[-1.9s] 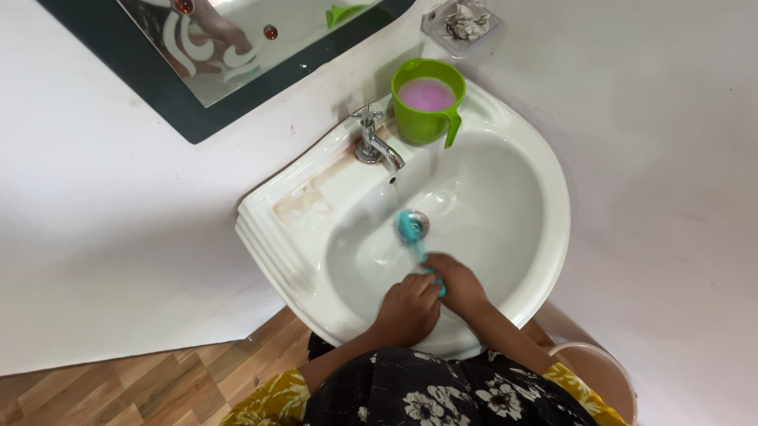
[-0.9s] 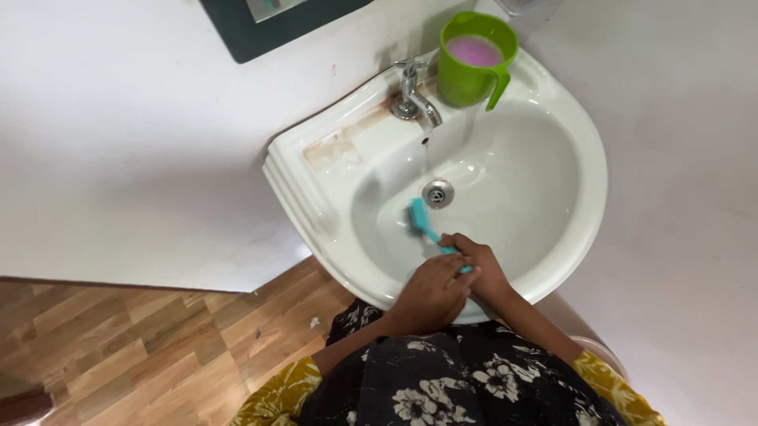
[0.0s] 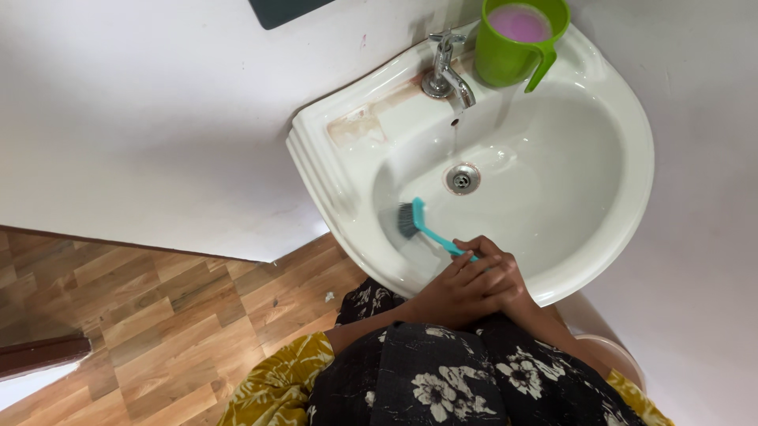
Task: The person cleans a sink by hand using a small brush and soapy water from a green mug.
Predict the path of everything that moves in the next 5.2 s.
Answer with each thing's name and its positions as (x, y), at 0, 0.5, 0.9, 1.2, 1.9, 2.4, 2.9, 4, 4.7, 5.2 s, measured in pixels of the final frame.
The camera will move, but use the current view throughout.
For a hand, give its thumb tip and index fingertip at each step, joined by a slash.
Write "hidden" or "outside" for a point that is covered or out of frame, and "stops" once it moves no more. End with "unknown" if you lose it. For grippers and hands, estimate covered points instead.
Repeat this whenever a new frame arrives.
teal scrub brush: (436, 237) (434, 244) (436, 246) (479, 219) (466, 263) (503, 248) (487, 248) (450, 224) (507, 203) (465, 224)
left hand: (501, 307)/(517, 292) (505, 309)/(521, 294) (507, 308)/(523, 292) (500, 312)/(523, 290) (506, 321)/(525, 310) (515, 315)/(528, 309) (506, 323)/(524, 317) (489, 283)/(499, 266) (483, 282)/(488, 262) (486, 299)/(496, 268)
right hand: (463, 263)/(461, 256) (466, 265)/(463, 261) (465, 265)/(458, 259) (491, 250)/(480, 237) (492, 280)/(475, 260) (505, 275)/(502, 260) (504, 278)/(496, 255) (468, 265)/(457, 246) (485, 247)/(485, 224) (479, 252)/(475, 229)

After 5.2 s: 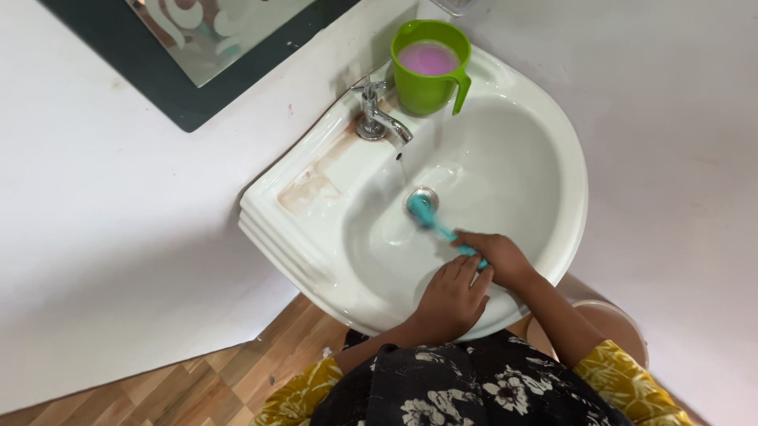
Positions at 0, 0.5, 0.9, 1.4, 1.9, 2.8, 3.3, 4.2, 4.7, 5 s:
teal scrub brush: (445, 233) (453, 271) (482, 235) (485, 229) (474, 238) (488, 246) (478, 244) (479, 228) (478, 213) (462, 227)
left hand: (485, 298)/(486, 267) (493, 323)/(505, 308) (489, 316)/(497, 291) (483, 303)/(485, 285) (481, 308)/(478, 292) (483, 315)/(481, 304) (483, 308)/(479, 302) (484, 308)/(486, 297) (484, 303)/(483, 288) (480, 299)/(481, 286)
right hand: (466, 256)/(455, 235) (489, 294)/(468, 272) (491, 261)/(483, 251) (485, 261)/(479, 254) (479, 276)/(475, 262) (487, 279)/(482, 264) (485, 280)/(479, 264) (483, 265)/(476, 249) (480, 254)/(473, 234) (477, 257)/(468, 232)

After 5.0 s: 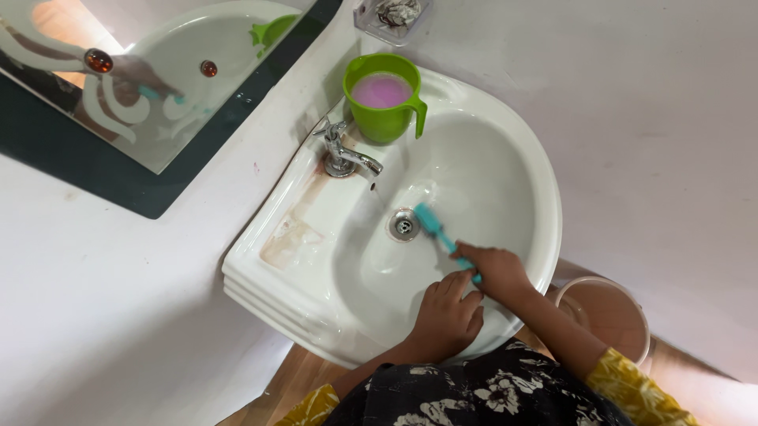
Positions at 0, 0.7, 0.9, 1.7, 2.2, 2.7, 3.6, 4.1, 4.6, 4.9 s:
teal scrub brush: (447, 241) (427, 222) (416, 254) (421, 226) (418, 222) (420, 224) (410, 210) (406, 213) stops
left hand: (477, 312)/(476, 298) (476, 308)/(470, 287) (478, 306)/(471, 303) (473, 306)/(465, 304) (478, 308)/(470, 304) (495, 306)/(472, 263) (454, 285)/(451, 269) stops
right hand: (467, 268)/(454, 245) (450, 249)/(438, 234) (441, 258)/(429, 251) (444, 245)/(434, 237) (446, 244)/(438, 236) (435, 258)/(430, 232) (428, 232)/(420, 235) stops

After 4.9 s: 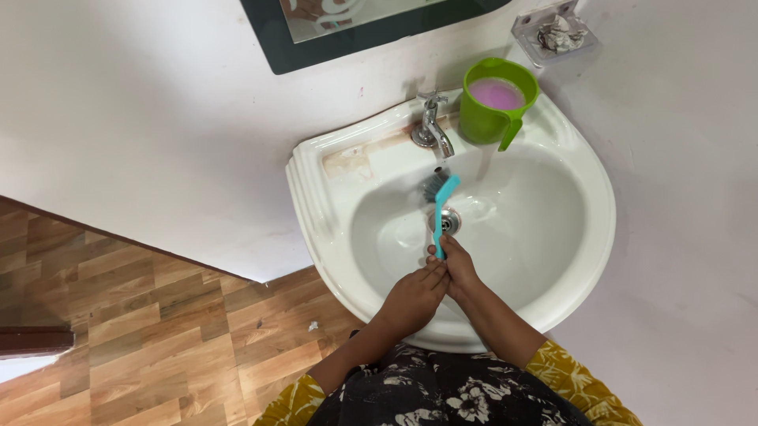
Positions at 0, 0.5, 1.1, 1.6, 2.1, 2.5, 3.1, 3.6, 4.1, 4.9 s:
teal scrub brush: (438, 215) (438, 210) (392, 182) (367, 187) (413, 170) (409, 177) (369, 207) (407, 211) (412, 280) (399, 259)
left hand: (436, 289)/(444, 274) (440, 293)/(445, 279) (408, 264)/(411, 238) (398, 259)/(394, 222) (400, 266)/(406, 230) (399, 283)/(406, 242) (401, 307)/(411, 269) (400, 307)/(421, 287) (399, 310)/(410, 299) (401, 302)/(411, 281)
right hand: (443, 239)/(435, 240) (441, 239)/(437, 230) (400, 203)/(388, 190) (378, 196)/(369, 187) (405, 195)/(402, 179) (398, 202)/(398, 183) (388, 228)/(379, 213) (412, 239)/(405, 221) (420, 295)/(413, 274) (407, 278)/(406, 261)

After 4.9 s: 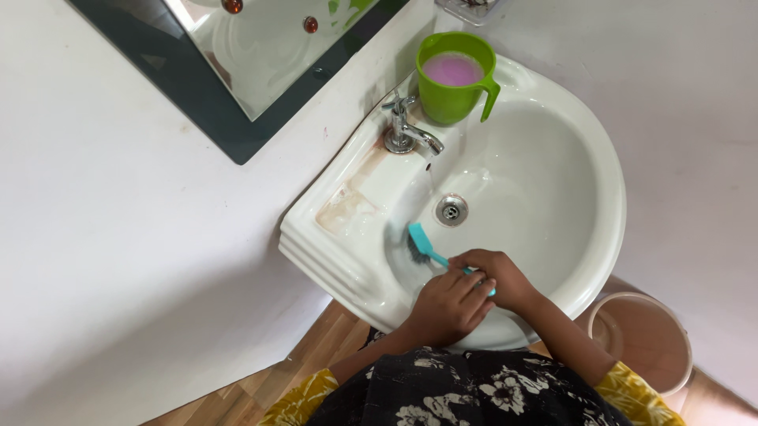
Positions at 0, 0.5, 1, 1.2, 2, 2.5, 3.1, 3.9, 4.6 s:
teal scrub brush: (442, 260) (463, 230) (473, 216) (449, 234) (446, 201) (446, 201) (452, 209) (455, 244) (459, 237)
left hand: (487, 303)/(485, 279) (475, 288)/(485, 267) (474, 287)/(486, 263) (476, 285)/(491, 266) (499, 299)/(508, 272) (497, 307)/(508, 290) (495, 307)/(504, 292) (492, 294)/(493, 267) (490, 292)/(488, 264)
right hand: (467, 275)/(456, 261) (469, 263)/(461, 243) (469, 255)/(464, 230) (468, 263)/(461, 238) (485, 263)/(478, 244) (442, 237)/(423, 225) (444, 240)/(437, 233) (474, 275)/(461, 247) (469, 273)/(459, 246)

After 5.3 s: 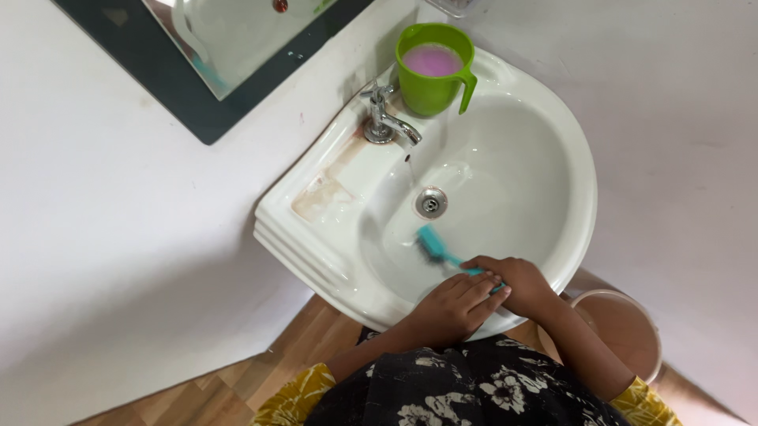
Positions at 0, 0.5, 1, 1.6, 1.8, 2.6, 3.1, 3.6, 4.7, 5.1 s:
teal scrub brush: (457, 262) (495, 267) (506, 228) (485, 256) (499, 232) (527, 231) (532, 216) (511, 235) (489, 189) (497, 178)
left hand: (488, 305)/(504, 287) (522, 325)/(534, 303) (524, 310)/(534, 284) (526, 311)/(539, 294) (522, 307)/(528, 288) (542, 305)/(547, 286) (538, 299)/(543, 277) (534, 295)/(537, 278) (516, 273)/(507, 242) (511, 255)/(505, 246)
right hand: (479, 285)/(464, 263) (513, 293)/(492, 272) (519, 263)/(500, 238) (512, 286)/(487, 262) (512, 265)/(494, 241) (533, 273)/(513, 243) (534, 259)/(516, 235) (529, 262)/(508, 246) (493, 228)/(479, 201) (489, 224)/(484, 201)

